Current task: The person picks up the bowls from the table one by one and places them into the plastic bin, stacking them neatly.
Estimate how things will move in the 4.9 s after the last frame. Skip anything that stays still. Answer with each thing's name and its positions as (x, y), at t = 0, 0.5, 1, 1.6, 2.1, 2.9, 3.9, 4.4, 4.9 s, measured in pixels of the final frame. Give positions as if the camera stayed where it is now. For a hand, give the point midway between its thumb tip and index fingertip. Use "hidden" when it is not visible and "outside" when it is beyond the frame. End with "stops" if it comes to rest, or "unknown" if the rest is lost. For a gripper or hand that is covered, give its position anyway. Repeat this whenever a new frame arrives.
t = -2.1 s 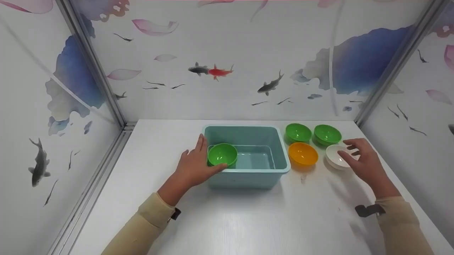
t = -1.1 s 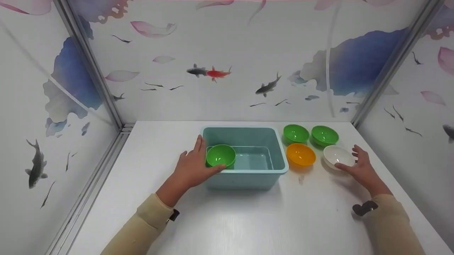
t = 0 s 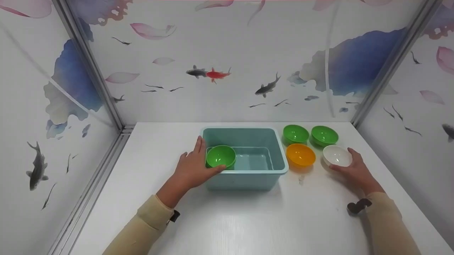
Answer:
white bowl: (337, 157) (337, 157) (337, 157) (334, 150) (326, 143) (299, 136) (264, 132) (249, 129) (241, 127)
right hand: (342, 157) (341, 156) (341, 157) (337, 151) (328, 143) (301, 136) (267, 134) (252, 131) (244, 128)

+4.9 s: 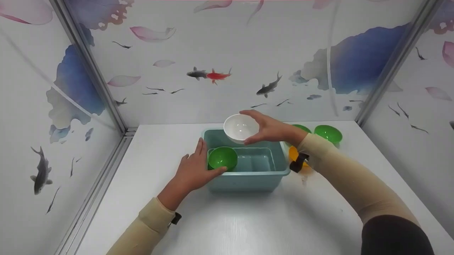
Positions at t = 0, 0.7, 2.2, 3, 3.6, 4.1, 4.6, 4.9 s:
white bowl: (241, 128) (232, 124) (222, 146) (221, 152) (220, 155) stops
right hand: (244, 129) (235, 125) (226, 147) (224, 152) (223, 154) (225, 157) stops

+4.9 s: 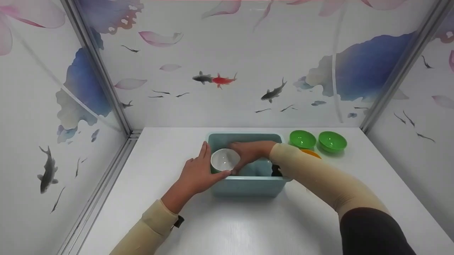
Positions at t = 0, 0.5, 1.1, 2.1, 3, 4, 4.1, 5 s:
orange bowl: (309, 154) (309, 154) (309, 154) (309, 154) (309, 154) (306, 164) stops
right hand: (232, 162) (241, 150) (262, 140) (301, 142) (312, 156) (313, 160) (313, 160) (309, 161)

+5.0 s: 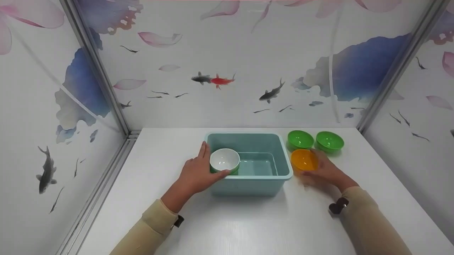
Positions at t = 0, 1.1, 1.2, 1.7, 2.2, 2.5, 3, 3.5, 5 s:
orange bowl: (304, 161) (305, 160) (305, 159) (305, 155) (306, 152) (306, 150) (305, 145) (302, 142) (277, 135)
right hand: (307, 161) (307, 159) (307, 158) (307, 155) (307, 152) (307, 150) (306, 144) (304, 141) (278, 136)

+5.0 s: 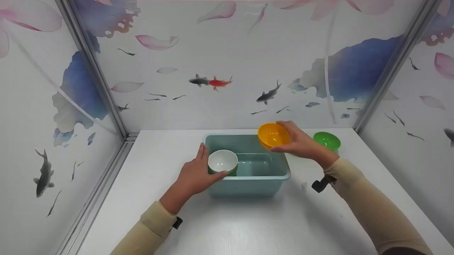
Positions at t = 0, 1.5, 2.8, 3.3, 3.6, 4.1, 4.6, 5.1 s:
orange bowl: (274, 136) (242, 135) (226, 140) (224, 149) (222, 152) (222, 157) stops
right hand: (275, 137) (246, 136) (230, 142) (227, 152) (225, 155) (225, 158) stops

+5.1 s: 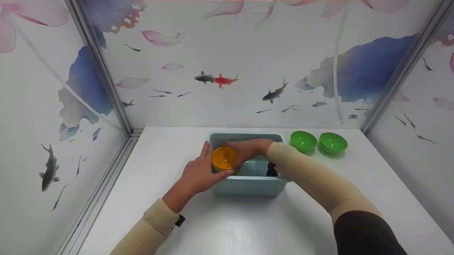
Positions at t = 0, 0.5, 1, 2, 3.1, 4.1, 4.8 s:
right hand: (229, 160) (230, 157) (245, 147) (307, 143) (338, 142) stops

